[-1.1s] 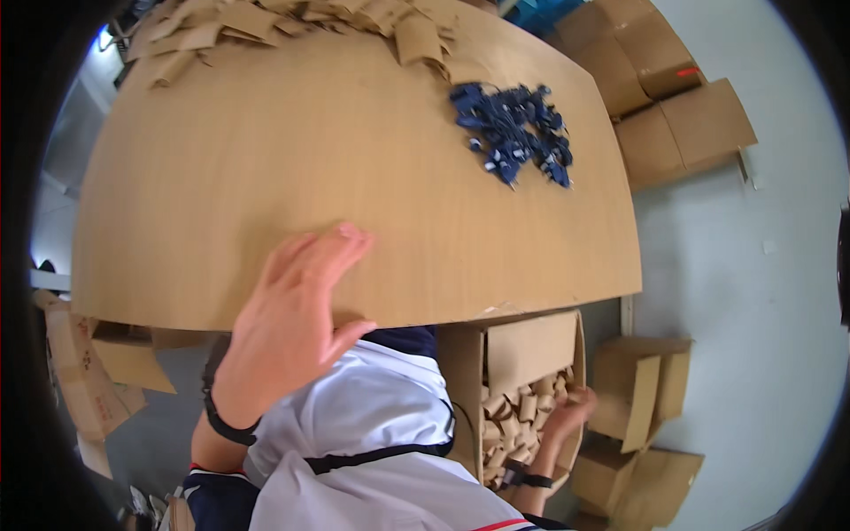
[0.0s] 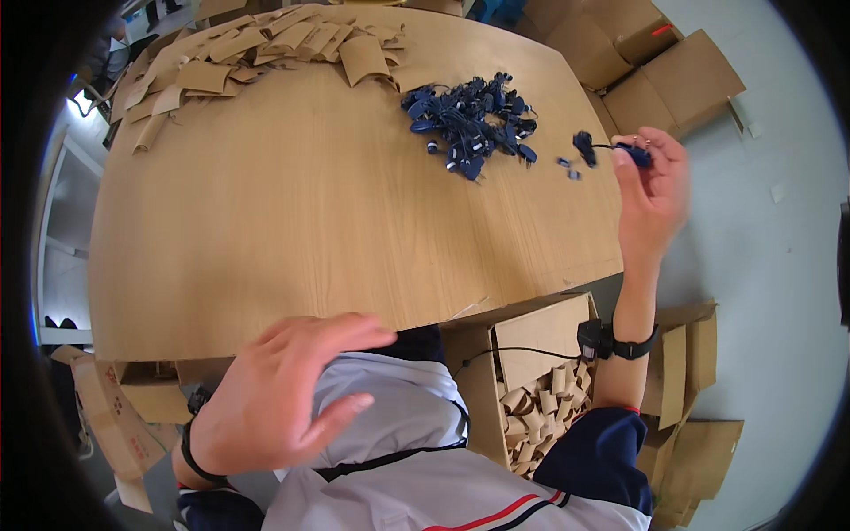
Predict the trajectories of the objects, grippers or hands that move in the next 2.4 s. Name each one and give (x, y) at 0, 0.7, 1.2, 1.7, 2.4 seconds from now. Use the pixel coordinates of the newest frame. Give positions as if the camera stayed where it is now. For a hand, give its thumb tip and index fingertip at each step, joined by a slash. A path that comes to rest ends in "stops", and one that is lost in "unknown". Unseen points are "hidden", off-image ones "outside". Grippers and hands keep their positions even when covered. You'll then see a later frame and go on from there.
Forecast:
coiled dark blue cable: (632, 155) (459, 133) (443, 120) (495, 58) (349, 345)
brown cardboard sleeve: (150, 131) (150, 131) (150, 153) (154, 191) (327, 371)
left hand: (354, 396)/(363, 318) (419, 181)/(422, 127) (169, 117)/(156, 100) (177, 205)/(188, 162) (390, 395)/(386, 335)
right hand: (632, 148)/(641, 130) (456, 141)/(487, 75) (463, 123)/(453, 75) (534, 72)/outside (360, 351)/(231, 429)

